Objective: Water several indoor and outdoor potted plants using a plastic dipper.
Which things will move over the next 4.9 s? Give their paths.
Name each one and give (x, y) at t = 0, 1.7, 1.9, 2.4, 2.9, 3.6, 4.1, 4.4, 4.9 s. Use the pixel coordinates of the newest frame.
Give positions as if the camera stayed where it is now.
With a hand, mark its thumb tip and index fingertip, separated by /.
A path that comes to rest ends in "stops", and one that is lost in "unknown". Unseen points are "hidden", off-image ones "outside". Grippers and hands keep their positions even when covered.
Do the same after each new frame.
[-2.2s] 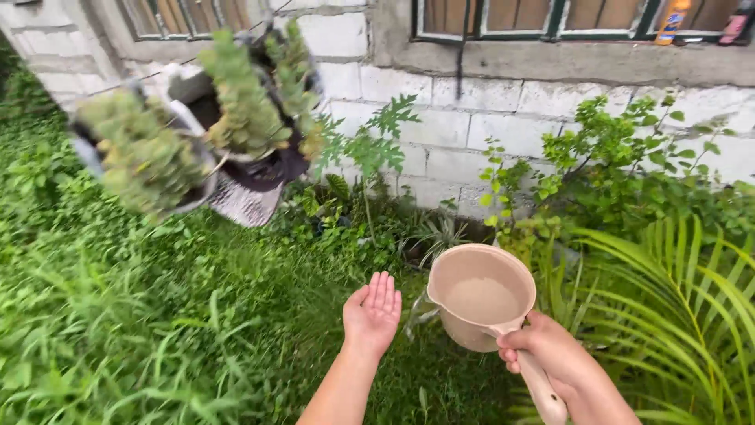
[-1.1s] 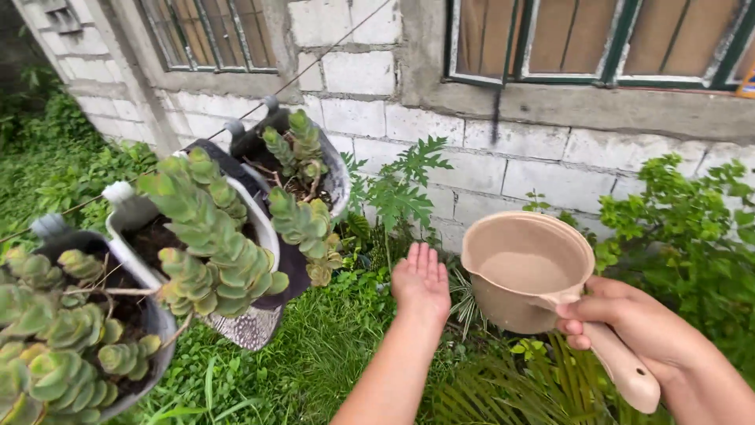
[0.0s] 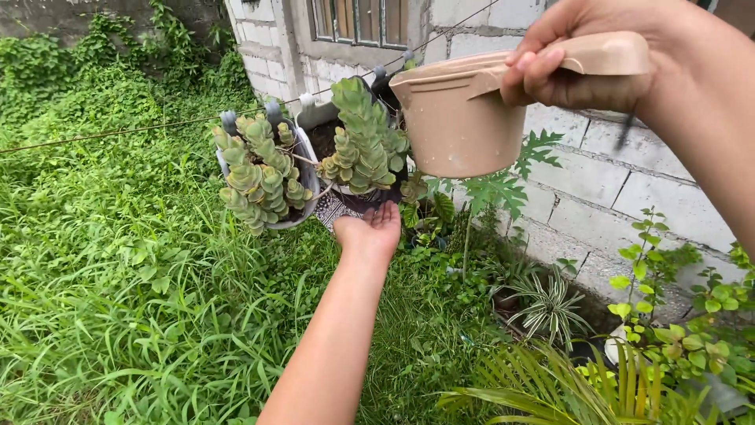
beige plastic dipper: (465, 112) hidden (518, 111) (656, 231) (658, 249) outside outside outside outside
left hand: (345, 216)/(373, 205) (331, 254)/(347, 248) (366, 274)/(378, 272) (457, 293)/(472, 290) (532, 267)/(545, 264) (609, 231)/(625, 232) (710, 252)/(725, 255) outside outside

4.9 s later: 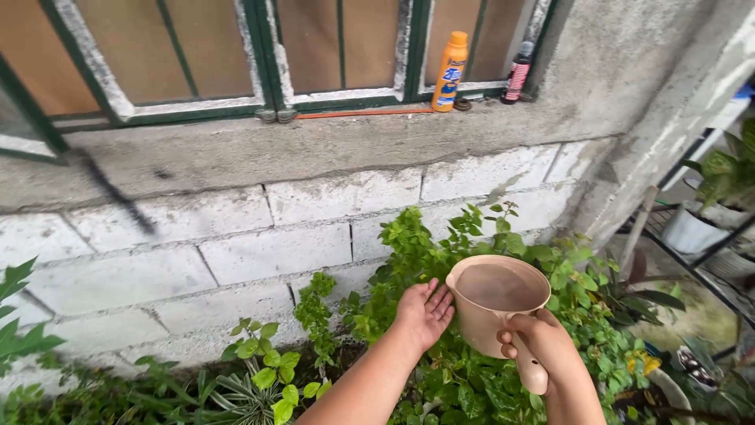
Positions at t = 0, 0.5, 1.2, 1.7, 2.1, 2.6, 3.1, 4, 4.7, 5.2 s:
beige plastic dipper: (498, 303) (559, 314) (735, 336) outside outside outside outside outside outside outside
left hand: (425, 286)/(436, 280) (468, 277)/(474, 274) (609, 306)/(625, 308) (746, 364)/outside outside outside outside outside outside outside
right hand: (510, 319)/(508, 309) (571, 342)/(575, 325) (754, 373)/outside outside outside outside outside outside outside outside

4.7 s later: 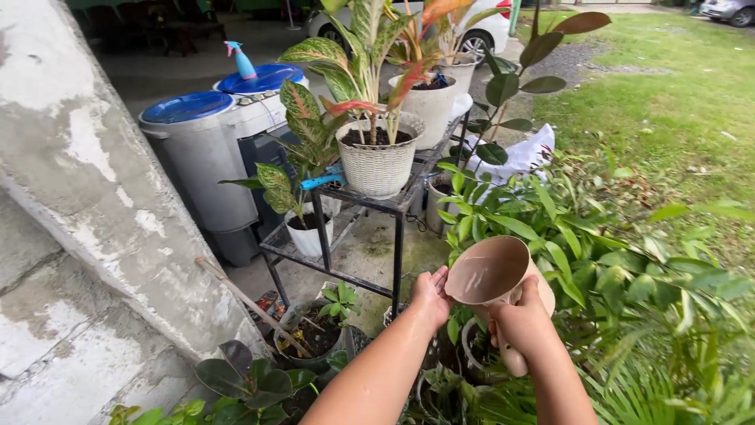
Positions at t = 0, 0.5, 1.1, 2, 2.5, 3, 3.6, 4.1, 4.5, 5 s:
beige plastic dipper: (495, 280) (367, 258) (284, 252) (314, 188) (316, 188) (344, 208) (387, 228) (407, 222) (346, 251) (254, 283)
left hand: (429, 273)/(447, 266) (318, 247)/(333, 240) (244, 261)/(264, 250) (278, 226)/(289, 218) (283, 219)/(292, 211) (307, 233)/(320, 225) (353, 248)/(367, 242) (365, 248)/(381, 242) (302, 273)/(319, 267) (230, 333)/(244, 327)
right hand: (494, 307)/(538, 275) (377, 277)/(384, 252) (288, 267)/(303, 243) (313, 201)/(340, 175) (316, 199)/(342, 176) (347, 220)/(370, 195) (391, 244)/(403, 224) (406, 240)/(426, 215) (349, 272)/(376, 233) (266, 308)/(283, 256)

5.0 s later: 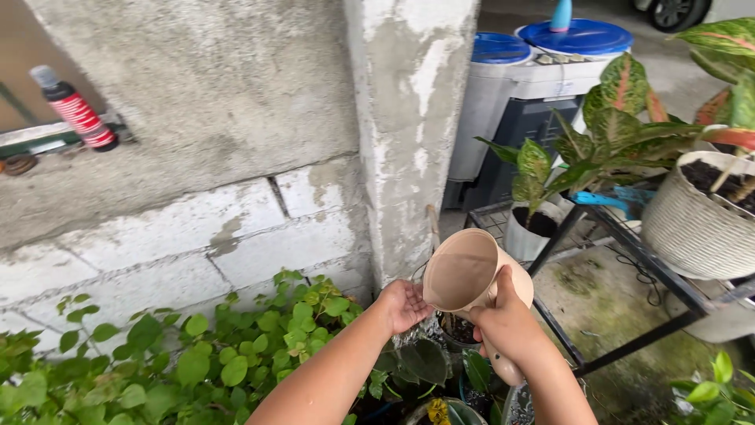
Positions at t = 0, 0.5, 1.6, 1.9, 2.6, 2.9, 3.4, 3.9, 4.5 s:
beige plastic dipper: (472, 275) (451, 277) (298, 273) (247, 317) (159, 298) (185, 296) (109, 344) outside outside
left hand: (413, 284)/(425, 287) (400, 281)/(417, 281) (279, 282)/(300, 270) (247, 309)/(267, 298) (193, 308)/(212, 298) (200, 291)/(223, 276) (133, 340)/(159, 320) (95, 406)/(126, 378) (121, 399)/(160, 376)
right hand: (471, 311)/(515, 267) (451, 311)/(487, 266) (293, 316)/(335, 253) (240, 363)/(290, 294) (147, 348)/(204, 271) (174, 342)/(229, 268) (104, 406)/(160, 306) outside/(105, 386) outside/(165, 389)

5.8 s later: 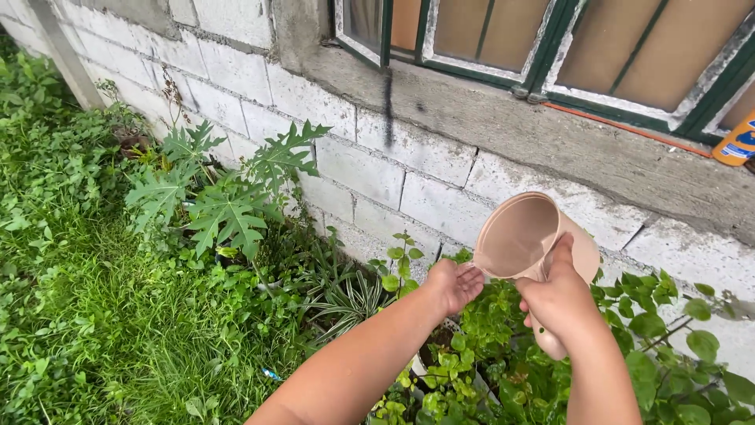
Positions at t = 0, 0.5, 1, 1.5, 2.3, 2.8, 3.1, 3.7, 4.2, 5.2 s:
beige plastic dipper: (532, 240) (564, 202) (543, 181) (415, 169) (396, 173) (311, 210) (219, 231) (173, 315) (299, 230) (290, 121)
left hand: (457, 267)/(476, 264) (494, 232)/(513, 234) (475, 211)/(492, 208) (366, 210)/(379, 206) (358, 213)/(366, 210) (264, 240)/(279, 227) (157, 311)/(175, 291) (128, 352)/(151, 329) (198, 269)/(216, 255) (248, 176)/(252, 181)
right hand: (520, 281)/(572, 237) (547, 237)/(602, 201) (529, 209)/(572, 175) (418, 194)/(439, 160) (395, 206)/(405, 162) (327, 227)/(328, 202) (232, 273)/(253, 213) (201, 310)/(196, 281) (293, 241)/(308, 223) (271, 137)/(285, 116)

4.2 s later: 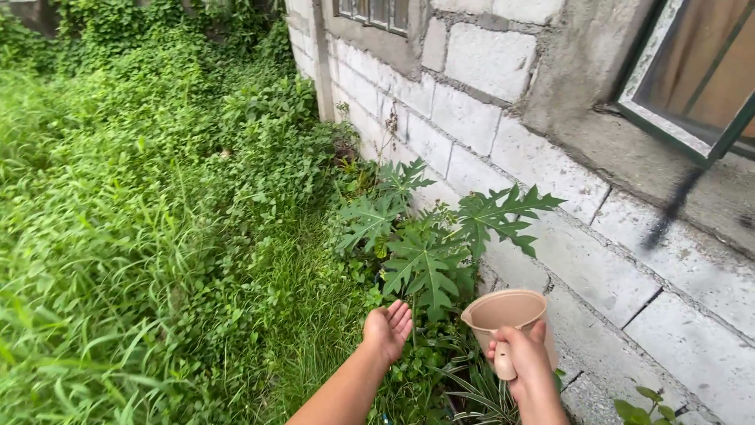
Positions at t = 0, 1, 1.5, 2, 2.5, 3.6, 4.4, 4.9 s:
beige plastic dipper: (507, 322) (518, 183) (484, 132) (459, 151) (477, 165) (477, 103) (420, 168) (320, 239)
left hand: (383, 309)/(401, 300) (442, 220)/(442, 224) (448, 204)/(444, 200) (423, 226)/(426, 229) (438, 233)/(450, 228) (416, 166)/(425, 167) (359, 208)/(371, 200) (268, 295)/(277, 277)
right hand: (498, 334)/(519, 317) (493, 197)/(511, 175) (481, 154)/(485, 127) (464, 173)/(460, 144) (483, 188)/(475, 160) (461, 153)/(463, 110) (432, 180)/(443, 163) (334, 251)/(338, 229)

